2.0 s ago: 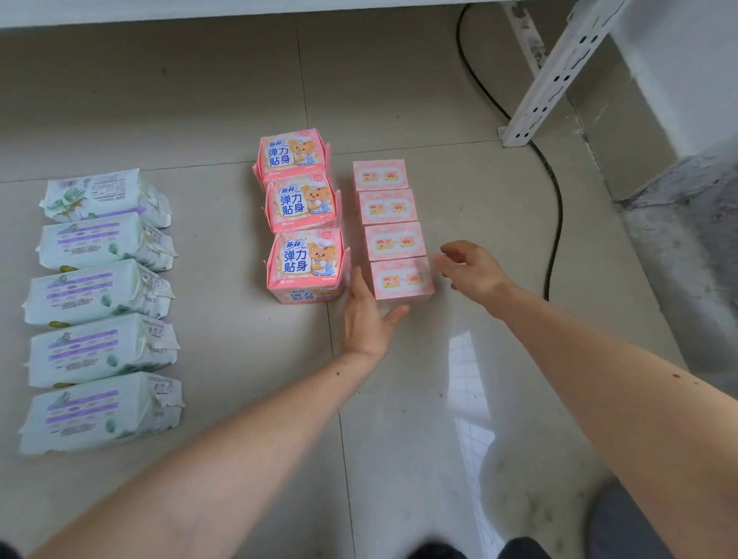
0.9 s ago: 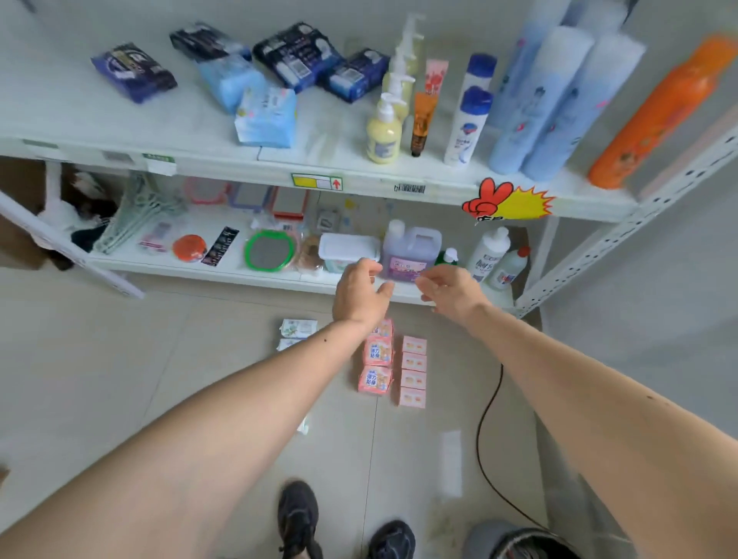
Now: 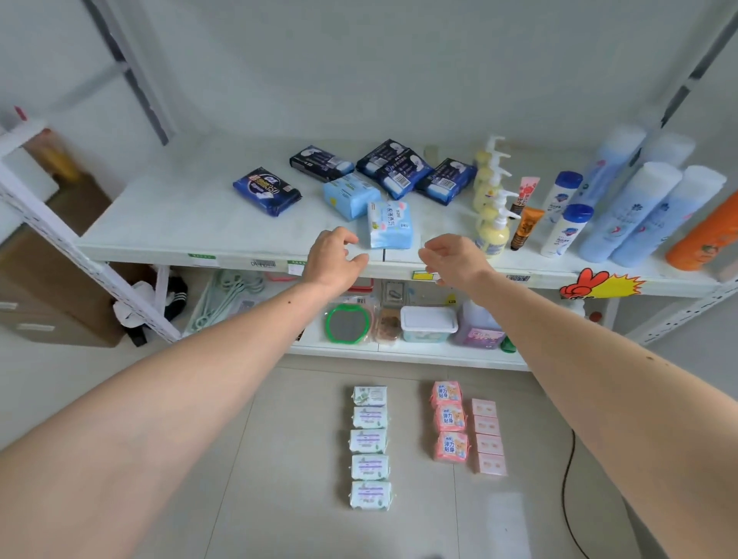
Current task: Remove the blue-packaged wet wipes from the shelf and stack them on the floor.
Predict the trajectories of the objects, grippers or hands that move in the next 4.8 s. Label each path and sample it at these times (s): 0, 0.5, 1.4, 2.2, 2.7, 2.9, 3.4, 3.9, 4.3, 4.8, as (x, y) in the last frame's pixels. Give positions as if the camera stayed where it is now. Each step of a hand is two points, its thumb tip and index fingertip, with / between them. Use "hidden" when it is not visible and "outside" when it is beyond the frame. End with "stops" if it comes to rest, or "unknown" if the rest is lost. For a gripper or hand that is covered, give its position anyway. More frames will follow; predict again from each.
light blue soft pack: (349, 195) (349, 195) (356, 196) (351, 205) (353, 206) (347, 206) (352, 205) (345, 200) (341, 204) (319, 275)
light blue soft pack: (390, 224) (390, 224) (386, 222) (390, 221) (399, 224) (401, 222) (400, 224) (368, 224) (344, 236) (319, 311)
left hand: (364, 253)/(354, 238) (354, 223)/(342, 214) (349, 182)/(334, 182) (358, 209)/(341, 198) (352, 201)/(344, 189) (348, 188)/(337, 167) (348, 207)/(343, 206) (338, 186)/(335, 202) (325, 191)/(332, 212) (286, 262)/(311, 282)
right hand: (419, 250)/(425, 248) (407, 221)/(417, 222) (380, 220)/(408, 237) (379, 231)/(411, 232) (392, 238)/(419, 222) (395, 239)/(427, 217) (397, 241)/(426, 216) (372, 244)/(386, 216) (352, 256)/(365, 222) (332, 333)/(350, 279)

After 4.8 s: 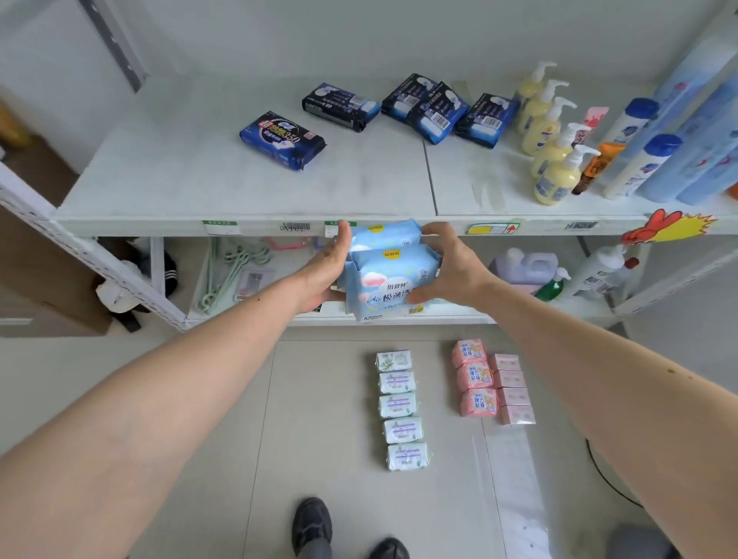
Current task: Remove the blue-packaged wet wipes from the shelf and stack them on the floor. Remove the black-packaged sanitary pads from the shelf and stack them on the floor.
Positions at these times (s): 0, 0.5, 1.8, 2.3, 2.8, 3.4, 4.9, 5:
light blue soft pack: (383, 236) (422, 330) (514, 445) stops
light blue soft pack: (392, 279) (425, 375) (517, 469) stops
left hand: (345, 222)/(369, 246) (401, 317)/(409, 329) (512, 445)/(510, 443) (511, 448)/(504, 436) (512, 447)/(500, 432) (526, 444)/(518, 442) (378, 237)/(376, 234) (356, 226)/(356, 223)
right hand: (409, 304)/(420, 238) (437, 400)/(453, 325) (520, 480)/(533, 449) (516, 480)/(531, 444) (516, 483)/(531, 442) (557, 462)/(561, 444) (448, 225)/(450, 201) (423, 209)/(427, 186)

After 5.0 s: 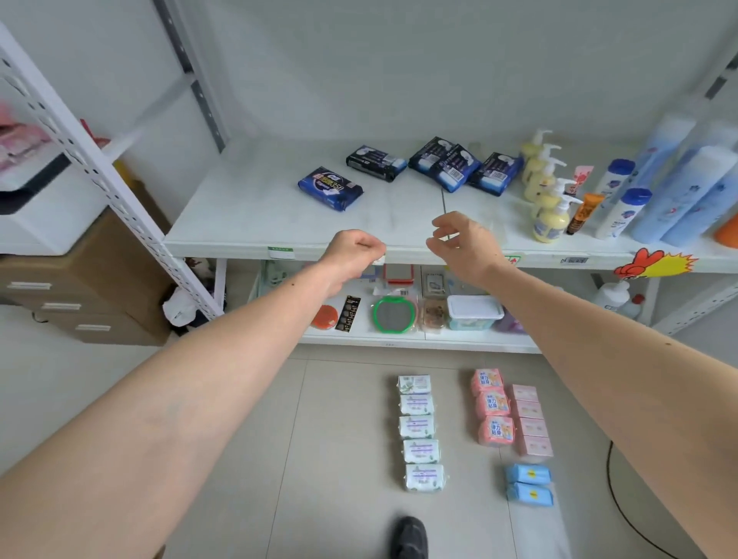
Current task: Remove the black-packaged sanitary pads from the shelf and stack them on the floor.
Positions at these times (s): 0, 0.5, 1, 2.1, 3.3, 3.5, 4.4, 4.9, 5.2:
black and blue sanitary pad pack: (330, 188) (330, 188) (330, 188) (347, 182) (369, 194) (368, 194) (368, 194) (362, 196) (355, 203)
black and blue sanitary pad pack: (376, 163) (376, 163) (376, 163) (376, 163) (379, 162) (376, 160) (366, 160) (342, 156) (330, 166)
left hand: (385, 248)/(384, 246) (324, 208)/(323, 209) (299, 189)/(296, 188) (333, 176)/(331, 171) (357, 166)/(365, 154) (355, 154)/(361, 154) (352, 160)/(350, 146) (327, 148)/(325, 147) (315, 156)/(313, 155)
right hand: (431, 238)/(434, 223) (365, 194)/(371, 186) (340, 200)/(359, 196) (354, 184)/(371, 188) (374, 196)/(395, 187) (374, 195)/(394, 187) (375, 194)/(396, 188) (373, 202)/(380, 195) (367, 211)/(376, 200)

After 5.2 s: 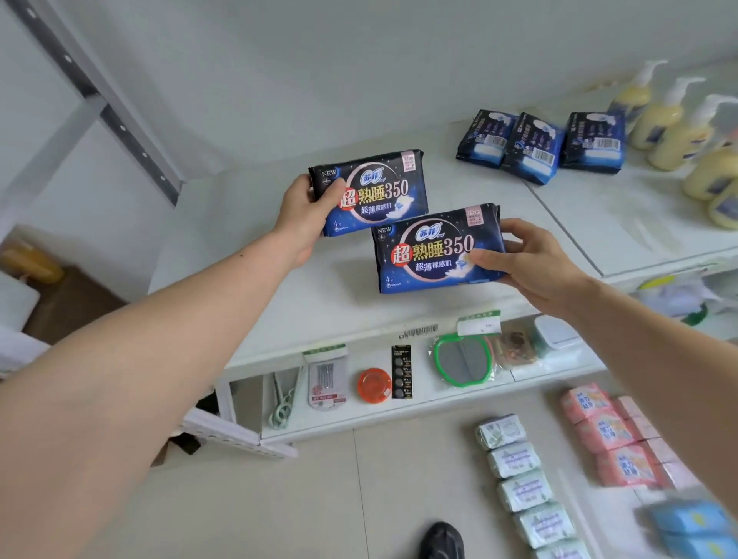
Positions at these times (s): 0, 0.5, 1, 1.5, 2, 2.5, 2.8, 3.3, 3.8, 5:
black and blue sanitary pad pack: (438, 248) (531, 365) (737, 500) (672, 474) (624, 481) (581, 440) (563, 439) (558, 449) stops
black and blue sanitary pad pack: (369, 192) (470, 283) (685, 420) (663, 430) (615, 449) (577, 421) (561, 423) (558, 433) stops
left hand: (342, 182)/(334, 181) (433, 263)/(420, 242) (621, 382)/(611, 375) (619, 429)/(611, 422) (584, 444)/(583, 452) (562, 420)/(552, 420) (548, 422)/(542, 422) (544, 437)/(543, 430) (549, 434)/(544, 425) (620, 421)/(610, 411)
right hand: (471, 257)/(479, 234) (587, 396)/(580, 323) outside (717, 470)/(707, 445) (645, 472)/(639, 456) (597, 437)/(598, 422) (577, 436)/(580, 426) (577, 448)/(574, 432) (575, 450)/(573, 429) (686, 412)/(674, 393)

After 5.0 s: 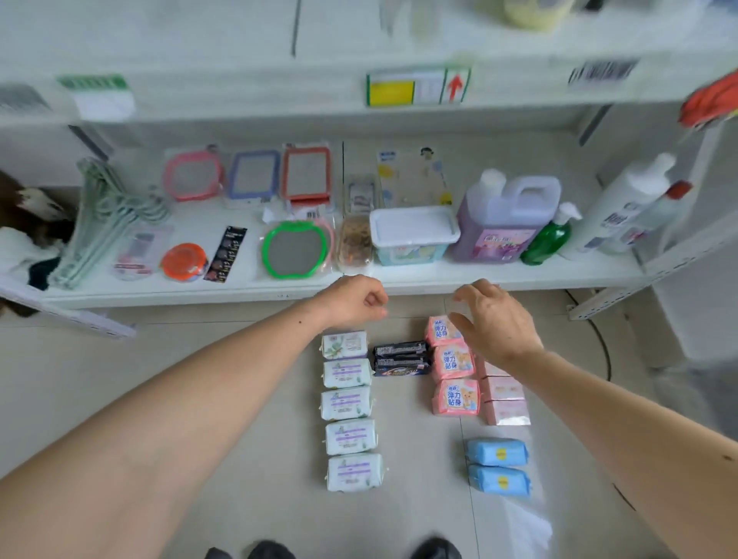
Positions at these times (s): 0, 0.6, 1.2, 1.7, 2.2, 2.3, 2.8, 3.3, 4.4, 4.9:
left hand: (385, 313)/(385, 304) (266, 161)/(276, 156) outside outside outside outside outside outside outside outside
right hand: (453, 310)/(455, 292) (399, 106)/(412, 87) outside outside outside outside outside outside outside outside

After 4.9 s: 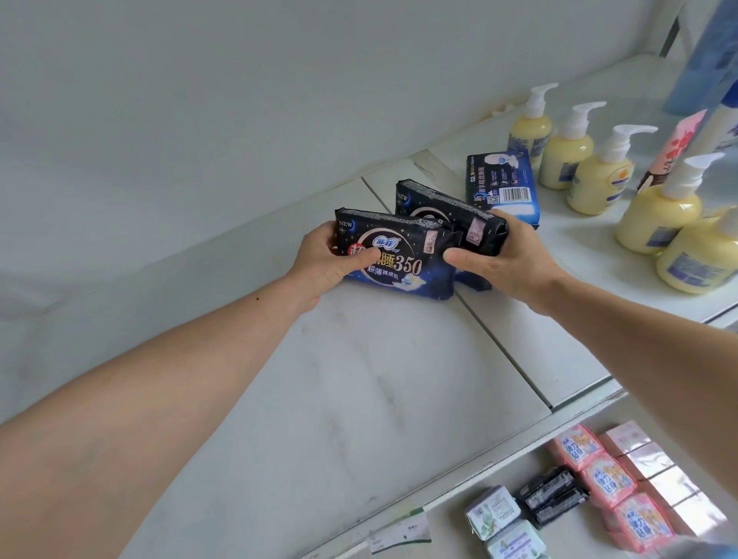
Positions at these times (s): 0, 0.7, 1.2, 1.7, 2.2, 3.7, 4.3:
black and blue sanitary pad pack: (393, 254) (355, 333) (491, 492) outside outside outside outside
black and blue sanitary pad pack: (453, 222) (467, 296) (704, 450) outside outside (603, 544) (594, 537)
left hand: (378, 257)/(363, 233) (332, 348)/(306, 314) (469, 538)/(398, 456) outside outside outside/(564, 536) outside/(569, 534)
right hand: (443, 256)/(458, 232) (468, 336)/(476, 309) outside outside outside outside/(614, 528) outside/(602, 522)

